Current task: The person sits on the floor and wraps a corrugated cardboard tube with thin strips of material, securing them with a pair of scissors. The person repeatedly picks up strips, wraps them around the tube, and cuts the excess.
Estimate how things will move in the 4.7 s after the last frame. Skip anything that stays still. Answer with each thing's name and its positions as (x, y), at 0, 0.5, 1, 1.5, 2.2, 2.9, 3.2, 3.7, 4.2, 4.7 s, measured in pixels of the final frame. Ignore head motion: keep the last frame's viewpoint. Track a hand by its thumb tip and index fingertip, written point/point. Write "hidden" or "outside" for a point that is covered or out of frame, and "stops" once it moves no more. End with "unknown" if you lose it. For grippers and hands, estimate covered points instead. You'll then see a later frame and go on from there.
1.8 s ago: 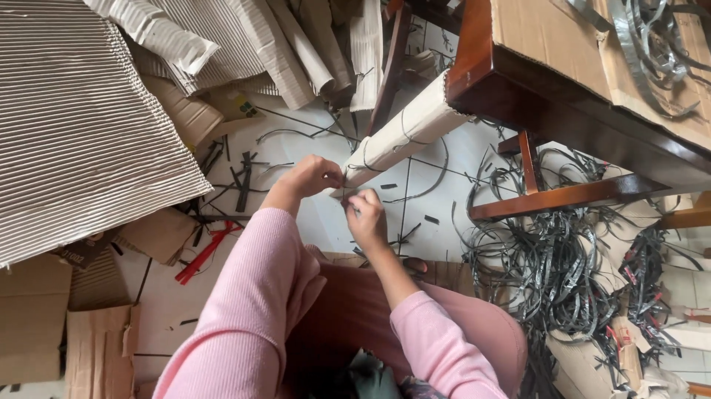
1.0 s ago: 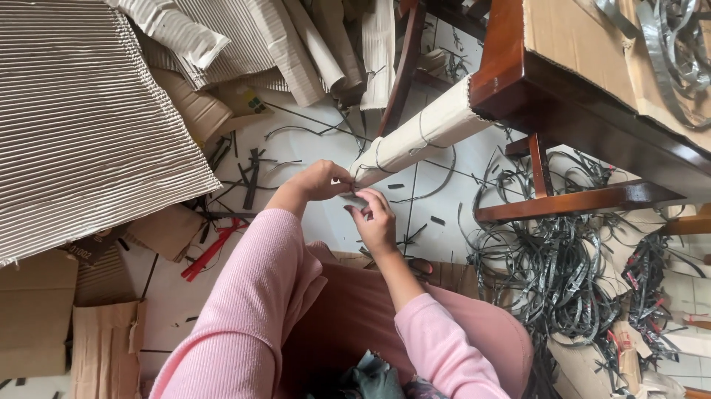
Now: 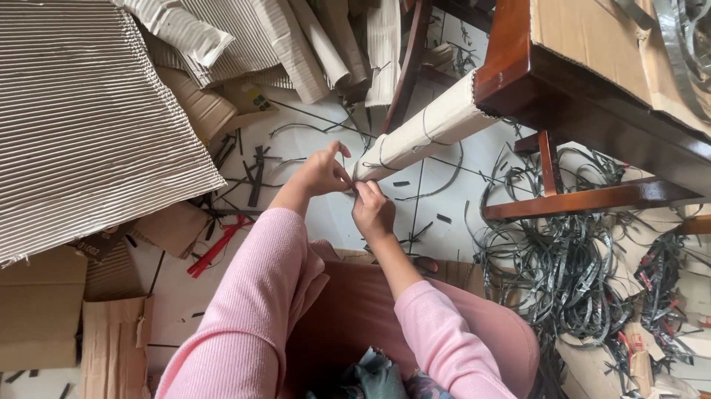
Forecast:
scissors with black and red handles: (418, 263) (418, 263) (418, 263) (418, 263) (413, 262) (409, 261) (424, 260) (406, 252) (407, 251) (386, 241)
left hand: (346, 189)/(348, 159) (347, 197)/(342, 161) (346, 185)/(347, 152) (346, 173)/(351, 168) (326, 200)/(316, 196) (390, 277)/(382, 271) (330, 183)/(319, 185) (356, 182)/(349, 183) (337, 184)/(340, 186) (331, 192)/(335, 191)
right hand: (359, 190)/(355, 188) (354, 191)/(352, 188) (354, 190)/(352, 186) (360, 205)/(353, 207) (388, 208)/(382, 202) (419, 267)/(420, 265) (427, 275)/(427, 264) (398, 268)/(405, 261) (400, 261)/(403, 259) (385, 246)/(378, 259)

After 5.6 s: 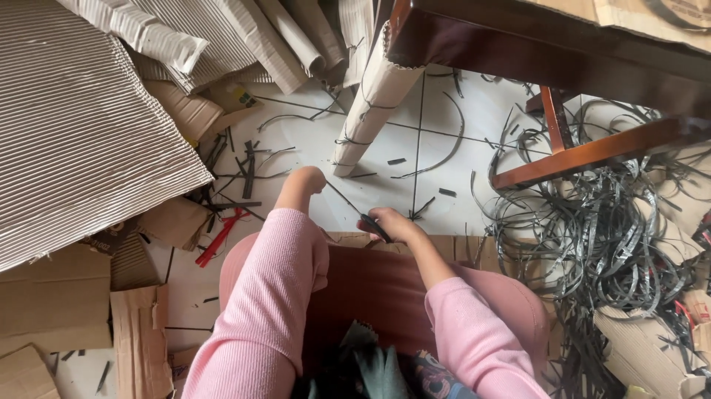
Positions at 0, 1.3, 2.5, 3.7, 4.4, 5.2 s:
scissors with black and red handles: (360, 214) (381, 223) (382, 221) (417, 227) stops
long curved black strip: (458, 142) (458, 142) (458, 142) (458, 140) (445, 161) (481, 190)
arched gray-black strip: (284, 115) (284, 115) (278, 117) (304, 139) stops
left hand: (316, 186)/(314, 184) (310, 139)/(306, 112) (316, 140)/(322, 137) (405, 249)/(389, 234) (410, 186)/(387, 167) (413, 179)/(420, 179)
right hand: (359, 229)/(368, 233) (394, 256)/(407, 247) (396, 252)/(408, 245) (423, 181)/(426, 168) (403, 180)/(401, 178) (475, 229)/(474, 224)

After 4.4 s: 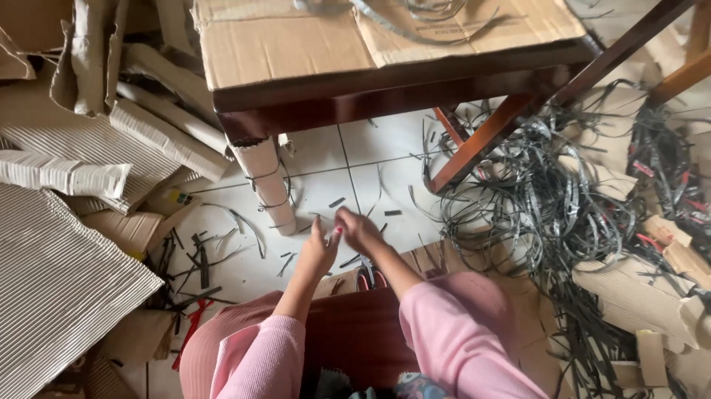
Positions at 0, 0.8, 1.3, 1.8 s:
long curved black strip: (380, 191) (408, 215) hidden hidden
tangled bunch of gray-black strips: (422, 16) (422, 16) outside (391, 22)
left hand: (340, 230)/(319, 219) (332, 226)/(341, 222) (355, 260)/(358, 245) (363, 241)/(370, 224)
right hand: (339, 225)/(337, 224) (404, 249)/(401, 245) (350, 23)/outside (377, 211)/(381, 221)

